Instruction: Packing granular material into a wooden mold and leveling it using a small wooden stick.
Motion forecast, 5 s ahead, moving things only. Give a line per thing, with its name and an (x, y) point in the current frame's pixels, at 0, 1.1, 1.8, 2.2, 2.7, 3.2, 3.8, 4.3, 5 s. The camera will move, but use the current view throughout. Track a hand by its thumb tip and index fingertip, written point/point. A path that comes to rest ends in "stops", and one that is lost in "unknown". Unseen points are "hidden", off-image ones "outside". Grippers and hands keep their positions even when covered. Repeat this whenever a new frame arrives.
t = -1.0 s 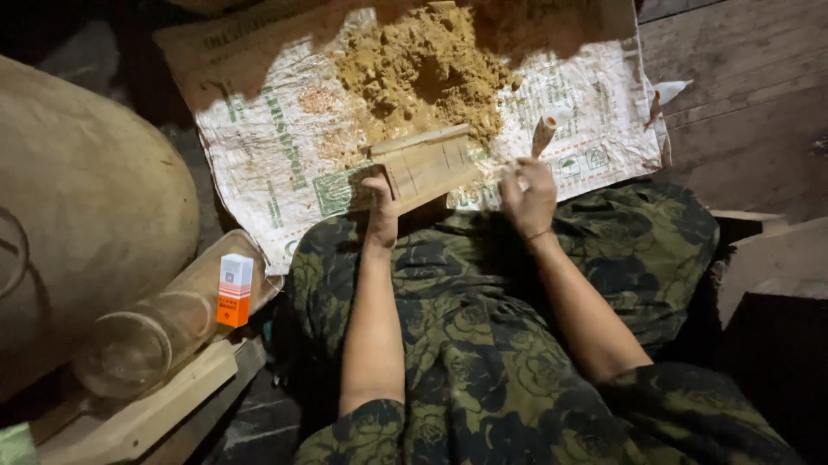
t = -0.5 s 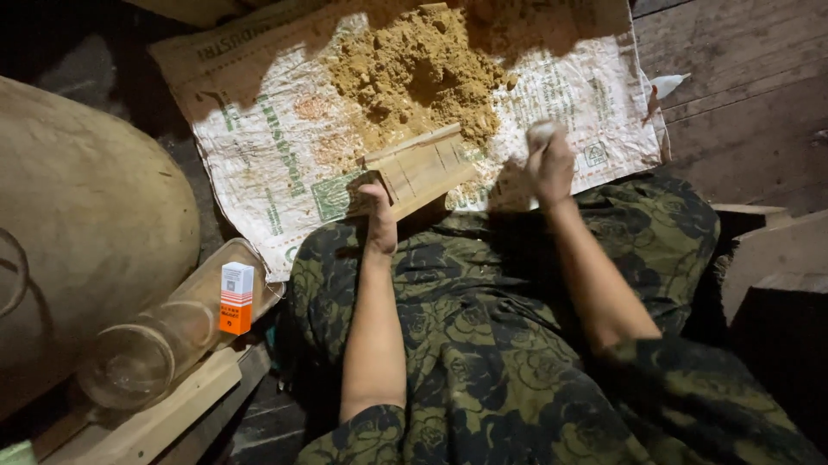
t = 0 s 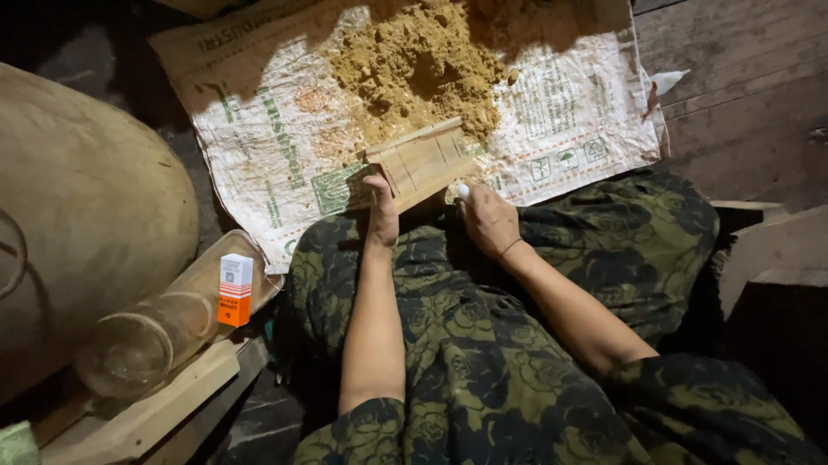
small white glue bottle: (464, 194) (458, 203) (420, 219) (416, 223) (414, 224) (414, 222) (424, 213) (435, 208) (450, 200)
right hand: (457, 202)/(469, 197) (458, 212)/(464, 199) (426, 224)/(422, 210) (425, 221)/(417, 211) (421, 223)/(415, 214) (420, 222)/(416, 213) (436, 218)/(429, 205) (442, 207)/(440, 203) (453, 200)/(455, 195)

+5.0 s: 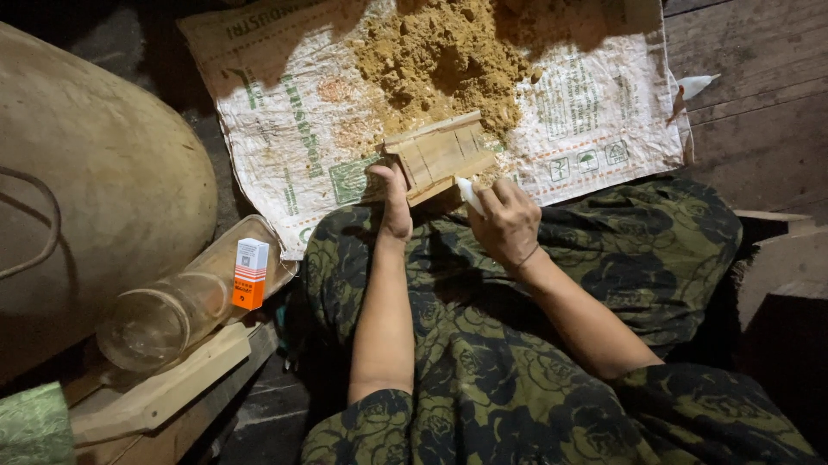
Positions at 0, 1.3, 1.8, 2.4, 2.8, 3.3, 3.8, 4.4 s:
rectangular wooden mold: (439, 158) (438, 158) (438, 157) (438, 157) (437, 157) (439, 156) (438, 159) (393, 151)
small white glue bottle: (471, 195) (490, 185) (495, 183) (503, 177) (493, 188) (473, 195) (562, 131) (558, 122)
left hand: (377, 181)/(396, 157) (381, 181)/(393, 156) (380, 182)/(395, 158) (381, 178)/(392, 156) (381, 175)/(391, 154) (379, 178)/(391, 157) (412, 175)/(402, 163) (385, 186)/(381, 191)
right hand: (473, 196)/(475, 191) (493, 186)/(493, 181) (498, 183)/(500, 182) (507, 182)/(510, 174) (494, 191)/(497, 186) (476, 197)/(478, 191) (552, 138)/(567, 125) (545, 121)/(560, 116)

